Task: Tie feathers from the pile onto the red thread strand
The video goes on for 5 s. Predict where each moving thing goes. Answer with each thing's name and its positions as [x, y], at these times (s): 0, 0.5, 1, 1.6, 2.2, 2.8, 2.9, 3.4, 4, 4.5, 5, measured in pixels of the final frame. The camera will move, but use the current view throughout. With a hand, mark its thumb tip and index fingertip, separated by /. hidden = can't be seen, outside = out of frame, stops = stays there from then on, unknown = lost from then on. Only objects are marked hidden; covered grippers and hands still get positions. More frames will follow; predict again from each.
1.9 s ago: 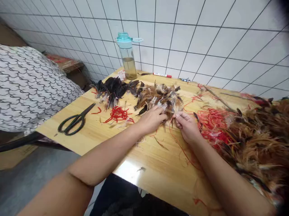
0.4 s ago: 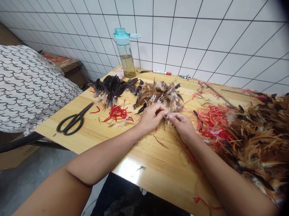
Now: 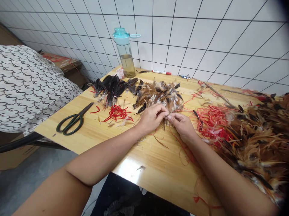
left hand: [167, 112]/[167, 116] [162, 110]/[164, 110] [162, 111]/[165, 111] [165, 112]/[165, 111] [162, 108]/[163, 106] [160, 115]/[161, 117] [161, 113]/[162, 115] [164, 114]/[165, 116] [165, 114]/[167, 113] [156, 105]/[158, 105] [156, 119]/[159, 121]
right hand: [166, 117]/[166, 119] [171, 113]/[171, 116] [171, 113]/[171, 117] [167, 116]/[166, 118] [171, 113]/[171, 116] [171, 114]/[171, 117] [171, 114]/[171, 117] [168, 117]/[167, 119] [165, 118]/[166, 120] [172, 112]/[171, 115] [171, 113]/[170, 117]

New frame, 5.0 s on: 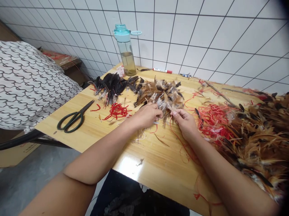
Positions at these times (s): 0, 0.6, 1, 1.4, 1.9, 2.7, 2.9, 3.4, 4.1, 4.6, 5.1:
small feather bunch on red thread: [171, 107] [171, 110] [170, 111] [169, 111] [168, 112] [169, 112] [169, 112] [169, 112] [169, 112] [172, 110] [170, 113]
left hand: [157, 118]/[160, 119] [156, 117]/[159, 119] [161, 114]/[163, 115] [162, 113]/[163, 114] [164, 111]/[162, 113] [165, 112]/[162, 114] [164, 111]/[162, 113] [164, 111]/[162, 114] [165, 113]/[162, 115] [165, 108]/[164, 109] [164, 113]/[168, 115]
right hand: [172, 112]/[171, 115] [170, 113]/[170, 117] [169, 114]/[169, 118] [169, 115]/[168, 118] [168, 115]/[168, 117] [167, 116]/[168, 117] [167, 115]/[168, 117] [167, 116]/[168, 117] [167, 117]/[169, 119] [170, 113]/[172, 116] [168, 116]/[169, 119]

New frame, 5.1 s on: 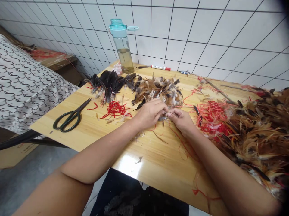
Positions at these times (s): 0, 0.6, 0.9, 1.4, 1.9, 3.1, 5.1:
small feather bunch on red thread: [169, 110] [168, 111] [173, 105] [170, 109] [167, 112] [171, 108] hidden
left hand: [163, 110]/[167, 112] [163, 113]/[166, 113] [161, 101]/[161, 101] [167, 111]/[165, 114] [168, 113]/[162, 114] [160, 116]/[161, 118] [161, 114]/[162, 116]
right hand: [166, 114]/[167, 116] [165, 115]/[165, 117] [172, 108]/[172, 111] [166, 113]/[167, 116] [164, 116]/[163, 119] [168, 111]/[170, 116] unknown

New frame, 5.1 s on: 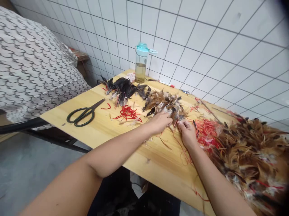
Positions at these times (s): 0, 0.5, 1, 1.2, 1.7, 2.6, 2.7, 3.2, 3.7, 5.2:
small feather bunch on red thread: hidden hidden [200, 121] [201, 120] [197, 119] [195, 118] [195, 118] [199, 118] [197, 119] [177, 121]
small pile of brown and white feathers: [163, 104] [163, 104] [163, 106] [163, 105] [147, 106] [150, 104] stops
small dark feather: hidden hidden hidden hidden [188, 100] [184, 100] [186, 103] [176, 119] hidden hidden
left hand: [167, 123]/[167, 126] [169, 117]/[170, 116] [187, 111]/[186, 103] [186, 117]/[184, 112] [163, 119]/[164, 117] [180, 103]/[178, 99] [183, 104]/[179, 101] [168, 117]/[168, 117] [164, 116]/[163, 116] [173, 124]/[171, 122]

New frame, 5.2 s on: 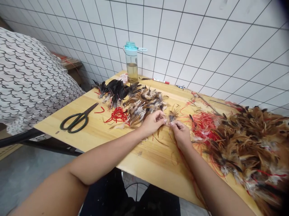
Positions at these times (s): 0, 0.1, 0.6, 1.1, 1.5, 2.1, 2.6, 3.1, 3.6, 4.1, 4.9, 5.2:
small feather bunch on red thread: [172, 117] [171, 118] [171, 119] [178, 114] [178, 114] [173, 116] [169, 118] [170, 119] [177, 115] [176, 116] [171, 118] [171, 118]
left hand: [167, 120]/[166, 119] [167, 120]/[166, 119] [168, 121]/[167, 122] [160, 118]/[165, 119] [162, 113]/[163, 114] [166, 120]/[165, 118] [165, 122]/[166, 121] [167, 122]/[167, 121] [162, 118]/[164, 120] [165, 122]/[164, 122] [163, 119]/[163, 120] [165, 119]/[166, 118]
right hand: [170, 123]/[170, 126] [170, 123]/[169, 126] [167, 124]/[168, 128] [175, 119]/[175, 123] [175, 120]/[175, 124] [171, 122]/[171, 126] [168, 124]/[168, 128] [167, 124]/[167, 128] [173, 121]/[174, 124] [173, 121]/[173, 124] [169, 124]/[170, 128] [168, 125]/[170, 128]

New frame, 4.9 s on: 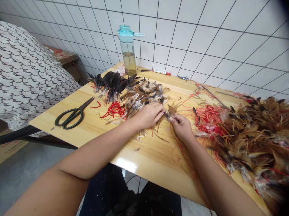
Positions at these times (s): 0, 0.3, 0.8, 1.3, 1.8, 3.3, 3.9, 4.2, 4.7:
small feather bunch on red thread: [172, 112] [172, 112] [177, 109] [173, 111] [170, 114] [175, 111] [173, 112] [171, 113] [171, 113]
left hand: [163, 113]/[163, 114] [165, 113]/[166, 112] [168, 124]/[163, 121] [164, 117]/[164, 118] [166, 119]/[164, 119] [164, 121]/[165, 120] [161, 116]/[163, 118] [163, 116]/[165, 119] [164, 116]/[165, 118]

